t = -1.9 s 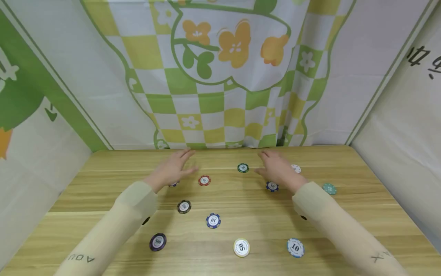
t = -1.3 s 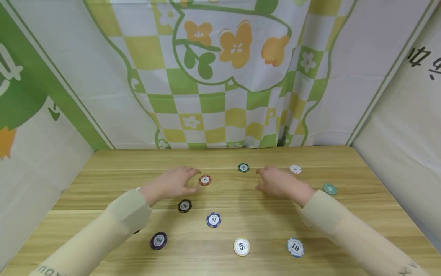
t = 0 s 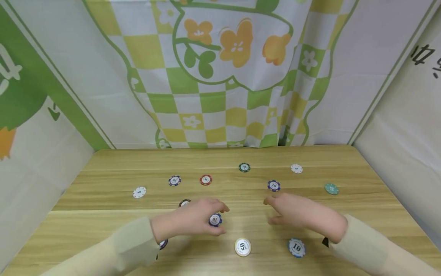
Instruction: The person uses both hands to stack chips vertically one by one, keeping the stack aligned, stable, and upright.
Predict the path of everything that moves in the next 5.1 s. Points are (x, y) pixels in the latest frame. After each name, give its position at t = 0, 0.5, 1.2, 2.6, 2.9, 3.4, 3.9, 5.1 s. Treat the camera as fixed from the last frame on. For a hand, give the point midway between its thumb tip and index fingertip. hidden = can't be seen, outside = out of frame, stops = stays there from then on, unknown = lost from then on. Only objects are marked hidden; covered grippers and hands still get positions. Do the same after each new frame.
light blue 10 poker chip: (297, 248) (297, 248) (297, 248) (296, 247) (292, 246) (285, 249) (275, 251) (249, 246)
left hand: (220, 218) (226, 230) (233, 239) (236, 246) stops
right hand: (260, 211) (270, 221) (281, 239) (283, 247) (278, 242) (275, 239) (269, 242) (246, 239)

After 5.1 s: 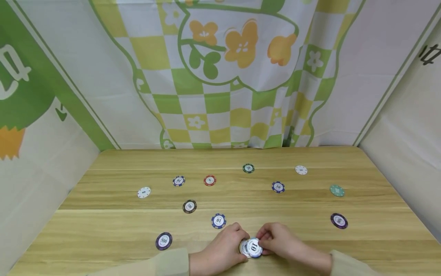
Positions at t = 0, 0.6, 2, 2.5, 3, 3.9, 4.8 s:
right hand: (250, 241) (246, 240) (270, 226) (288, 217) (305, 216) (324, 217) (329, 216)

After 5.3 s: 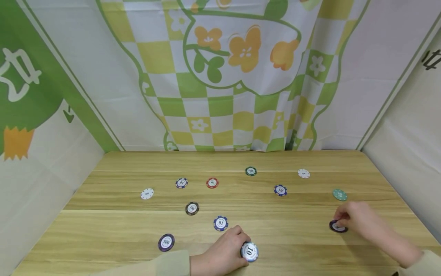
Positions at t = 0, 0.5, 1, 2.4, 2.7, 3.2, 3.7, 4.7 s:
purple 500 poker chip: (338, 226) (325, 227) (312, 231) (276, 236) (269, 240) (261, 247) (256, 249) (249, 251)
right hand: (327, 220) (314, 223) (302, 228) (268, 228) (261, 231) (256, 238) (251, 242) (246, 244)

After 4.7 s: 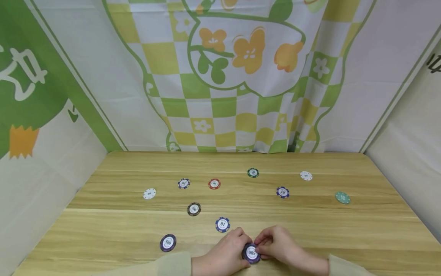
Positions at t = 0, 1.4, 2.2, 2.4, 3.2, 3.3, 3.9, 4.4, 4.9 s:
right hand: (248, 246) (280, 210) (308, 194) (313, 194) (330, 195) stops

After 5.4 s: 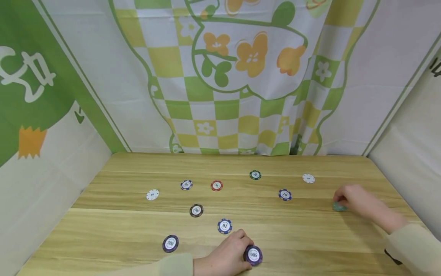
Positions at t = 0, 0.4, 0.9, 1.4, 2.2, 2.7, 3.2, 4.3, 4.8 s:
teal 20 poker chip: (340, 206) (333, 209) (323, 212) (312, 217) (298, 225) (289, 231) (281, 235) (262, 249) (257, 254)
right hand: (327, 202) (320, 205) (311, 209) (301, 213) (287, 221) (278, 225) (271, 227) (256, 240) (252, 245)

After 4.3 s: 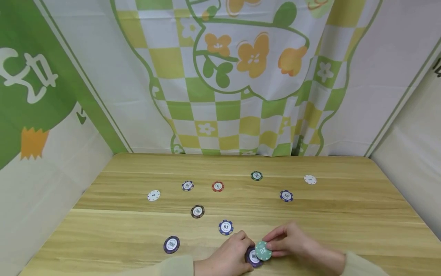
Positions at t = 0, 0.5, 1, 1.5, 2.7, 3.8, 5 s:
teal 20 poker chip: (264, 251) (258, 255) stops
dark blue 10 poker chip: (287, 195) (287, 195) (287, 195) (287, 195) (287, 195) (286, 199) (284, 216)
right hand: (258, 241) (254, 247) (251, 248) (253, 236) (274, 198) (278, 199) (276, 214)

